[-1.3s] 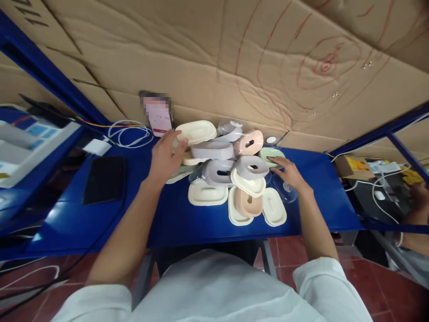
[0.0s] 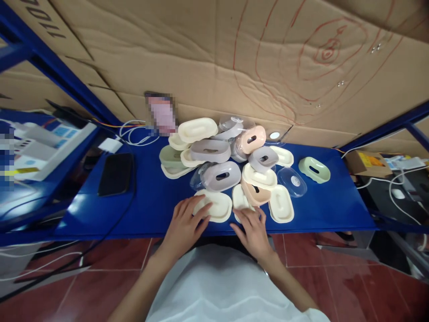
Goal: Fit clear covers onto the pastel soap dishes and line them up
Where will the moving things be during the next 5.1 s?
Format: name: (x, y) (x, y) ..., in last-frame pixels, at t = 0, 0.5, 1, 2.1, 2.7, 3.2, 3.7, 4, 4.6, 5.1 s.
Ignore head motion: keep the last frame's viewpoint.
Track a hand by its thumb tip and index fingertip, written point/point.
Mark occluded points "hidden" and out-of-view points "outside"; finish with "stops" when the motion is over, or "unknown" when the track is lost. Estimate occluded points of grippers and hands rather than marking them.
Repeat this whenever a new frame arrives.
cream soap dish base: (213, 206) (213, 215) (185, 206) (184, 203) (184, 203) (184, 203) (184, 203) (189, 200) (229, 209) (209, 218)
cream soap dish base: (242, 202) (245, 202) (232, 206) (232, 206) hidden hidden hidden hidden hidden hidden
peach slotted soap dish insert: (256, 192) (256, 192) (253, 193) (231, 204) (229, 203) (230, 202) (236, 202) (268, 198) (322, 195) (322, 195)
clear cover with sticker: (198, 177) (198, 177) (198, 177) (200, 172) (214, 176) (229, 201) (235, 201) (271, 198) (325, 194) (325, 194)
lavender slotted soap dish insert: (222, 175) (222, 175) (222, 175) (222, 175) (222, 175) (222, 175) (222, 175) (222, 175) (222, 175) (220, 202)
left hand: (206, 216)/(212, 206) (203, 229)/(208, 226) (211, 224)/(218, 216) (203, 189)/(198, 173) (223, 190)/(216, 173) (224, 217)/(232, 205) (229, 217)/(240, 206) (206, 218)/(212, 205) (225, 225)/(232, 217) (207, 223)/(214, 210)
right hand: (234, 223)/(230, 210) (261, 221)/(249, 210) (261, 198)/(256, 191) (240, 222)/(234, 214) (235, 218)/(237, 197) (239, 220)/(239, 201) (243, 216)/(240, 198) (272, 216)/(282, 197) (266, 198)/(262, 183) (233, 217)/(224, 213)

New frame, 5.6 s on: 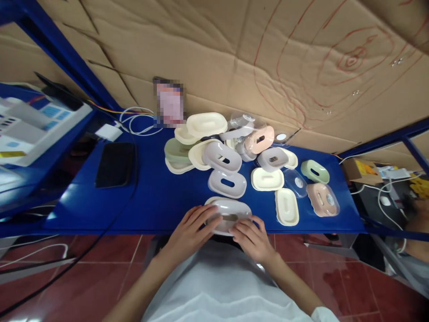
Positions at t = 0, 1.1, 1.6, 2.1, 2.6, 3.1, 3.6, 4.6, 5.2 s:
lavender slotted soap dish insert: (229, 216) (222, 208) (227, 203) (227, 207) (234, 208) (345, 200) (345, 193) stops
clear cover with sticker: (247, 149) (250, 146) (236, 212) (226, 205) (233, 207) (346, 198) (346, 192) stops
lavender slotted soap dish insert: (227, 183) (227, 183) (227, 183) (227, 183) (227, 183) (230, 188) (235, 196) stops
left hand: (210, 226)/(221, 220) (212, 222)/(219, 214) (215, 218)/(222, 197) (215, 221)/(219, 202) (217, 225)/(219, 202) (221, 205)/(226, 197) (220, 210)/(226, 206) stops
right hand: (235, 236)/(229, 230) (250, 150)/(247, 141) (244, 235)/(242, 218) (239, 224)/(228, 209) (239, 225)/(237, 206) (337, 203)/(355, 201) (338, 196)/(336, 187) (318, 210)/(329, 200) (316, 203)/(318, 192)

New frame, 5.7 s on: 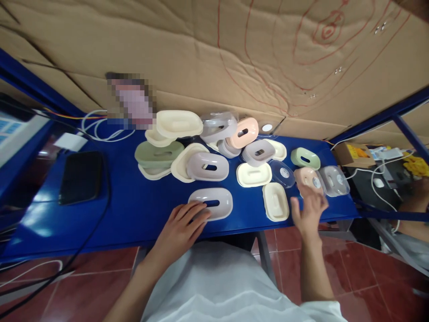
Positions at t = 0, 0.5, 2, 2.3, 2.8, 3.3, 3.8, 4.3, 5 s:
lavender slotted soap dish insert: (210, 203) (204, 205) (222, 213) (225, 214) (227, 214) (320, 145) (310, 144) (299, 142) (302, 146)
cream soap dish base: (276, 202) (231, 207) hidden hidden hidden hidden hidden hidden hidden
clear cover with sticker: (282, 174) (282, 174) (282, 191) (227, 209) (230, 212) (321, 143) (311, 142) (301, 140) (303, 144)
lavender slotted soap dish insert: (208, 166) (208, 166) (208, 166) (208, 166) (208, 166) (208, 166) (208, 166) (208, 166) (215, 187)
left hand: (202, 221)/(211, 214) (199, 223)/(206, 214) (214, 226)/(223, 221) (219, 225)/(218, 194) (218, 224)/(219, 197) (198, 215)/(203, 206) (198, 215)/(204, 208) (200, 217)/(206, 211) (206, 205)/(212, 199)
right hand: (290, 198)/(295, 184) (239, 226)/(228, 224) (276, 196)/(284, 185) (235, 229)/(230, 214) (235, 230)/(228, 212) (315, 133)/(332, 139) unknown

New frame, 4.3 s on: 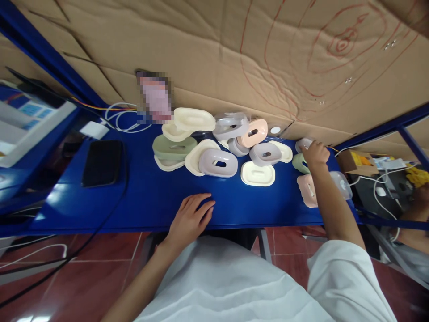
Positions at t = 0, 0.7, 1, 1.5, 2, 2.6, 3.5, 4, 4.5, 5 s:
green slotted soap dish insert: (300, 163) (300, 163) (300, 163) (300, 163) (300, 163) (300, 163) (300, 163) (300, 163) (312, 162) (300, 159)
lavender slotted soap dish insert: (218, 164) (224, 181) (234, 180) (214, 189) (215, 188) (218, 191) (231, 193) (339, 153) (328, 157) (328, 157)
cream soap dish base: (196, 158) (196, 158) (209, 180) hidden hidden hidden hidden hidden hidden hidden
clear cover with sticker: (276, 131) (276, 131) (276, 131) (276, 131) (276, 131) (234, 181) (233, 191) (340, 151) (329, 155) (329, 155)
cream soap dish base: (258, 174) (258, 174) (258, 174) (258, 174) (258, 174) (258, 174) (258, 174) (258, 174) (258, 174) (234, 195)
left hand: (209, 208)/(215, 204) (216, 197)/(221, 193) (209, 200)/(210, 192) (204, 205)/(210, 193) (209, 203)/(210, 193) (210, 206)/(203, 178) (213, 210)/(211, 182) (213, 207)/(217, 194) (239, 206)/(249, 192) (215, 208)/(220, 202)
right hand: (301, 145)/(316, 145) (230, 203)/(224, 191) (244, 196)/(238, 186) (234, 198)/(223, 191) (281, 141)/(284, 125) (243, 192)/(230, 187) (236, 211)/(232, 191) (333, 153)/(347, 151) (317, 161)/(319, 153) (287, 167)/(286, 160)

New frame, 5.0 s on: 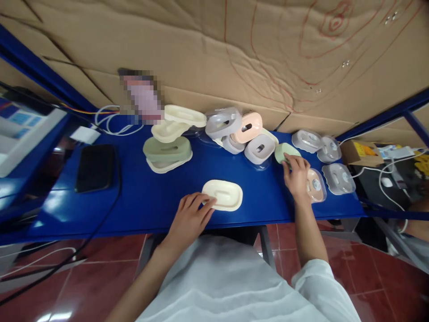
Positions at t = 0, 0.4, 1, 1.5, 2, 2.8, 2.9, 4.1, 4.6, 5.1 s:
green slotted soap dish insert: (287, 154) (220, 190) (215, 197) (198, 192) (202, 192) (206, 196) (210, 202) (220, 208) (214, 211) (245, 194)
lavender slotted soap dish insert: (260, 148) (260, 148) (260, 148) (231, 175) (227, 174) stops
clear cover with sticker: (263, 164) (263, 164) (263, 164) (263, 164) (263, 164) (250, 156) (250, 169) (220, 207) (214, 210) (247, 191)
cream soap dish base: (273, 140) (273, 140) (273, 140) (273, 140) (265, 140) (270, 151) (270, 151) (270, 151) (270, 152) (253, 162)
left hand: (210, 208)/(216, 202) (207, 209)/(212, 192) (211, 211)/(216, 200) (195, 207)/(195, 196) (200, 207)/(200, 198) (202, 211)/(203, 202) (205, 218)/(207, 208) (216, 225)/(217, 195) (204, 223)/(206, 198) (232, 210)/(225, 178)
right hand: (285, 163)/(284, 155) (213, 217)/(205, 205) (238, 197)/(232, 185) (248, 195)/(238, 187) (269, 147)/(267, 147) (256, 173)/(257, 159) (255, 181)/(255, 168) (230, 226)/(221, 221) (271, 168)/(274, 157) (249, 214)/(249, 191)

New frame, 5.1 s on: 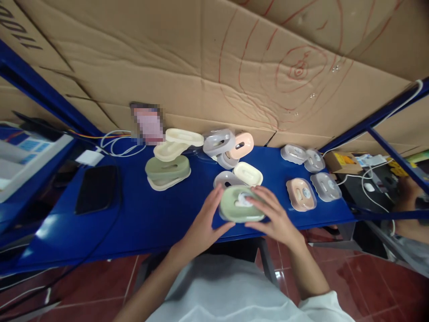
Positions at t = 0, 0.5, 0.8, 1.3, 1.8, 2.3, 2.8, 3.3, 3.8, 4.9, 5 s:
green slotted soap dish insert: (242, 204) (273, 163) stops
lavender slotted soap dish insert: (227, 181) (210, 202) (199, 197) (220, 197) (207, 207) (205, 197) (204, 201) (200, 201) (204, 203) (222, 210) (223, 209)
clear cover with sticker: (243, 200) (274, 161) stops
cream soap dish base: (248, 174) (248, 174) (241, 188) hidden hidden hidden hidden hidden hidden hidden hidden
peach slotted soap dish insert: (241, 145) (241, 145) (241, 145) (241, 145) (242, 144) (250, 173) (244, 182) stops
clear cover with sticker: (219, 140) (219, 140) (219, 140) (219, 140) (219, 140) (219, 140) (219, 143) (213, 187) (205, 200) (220, 209) (221, 209)
left hand: (231, 221)/(223, 190) (208, 219)/(217, 210) (195, 215)/(201, 205) (215, 217)/(225, 208) (200, 222)/(204, 213) (201, 213)/(204, 205) (200, 216)/(204, 207) (199, 215)/(187, 189) (200, 220)/(194, 194) (210, 226)/(203, 200) (212, 227)/(207, 201)
right hand: (247, 224)/(246, 201) (262, 170)/(266, 160) (244, 203)/(238, 193) (232, 215)/(223, 204) (244, 156)/(238, 146) (258, 184)/(247, 178) (220, 155)/(224, 136) (219, 200)/(216, 181) (216, 216)/(207, 202) (230, 234)/(234, 207) (230, 232)/(232, 212)

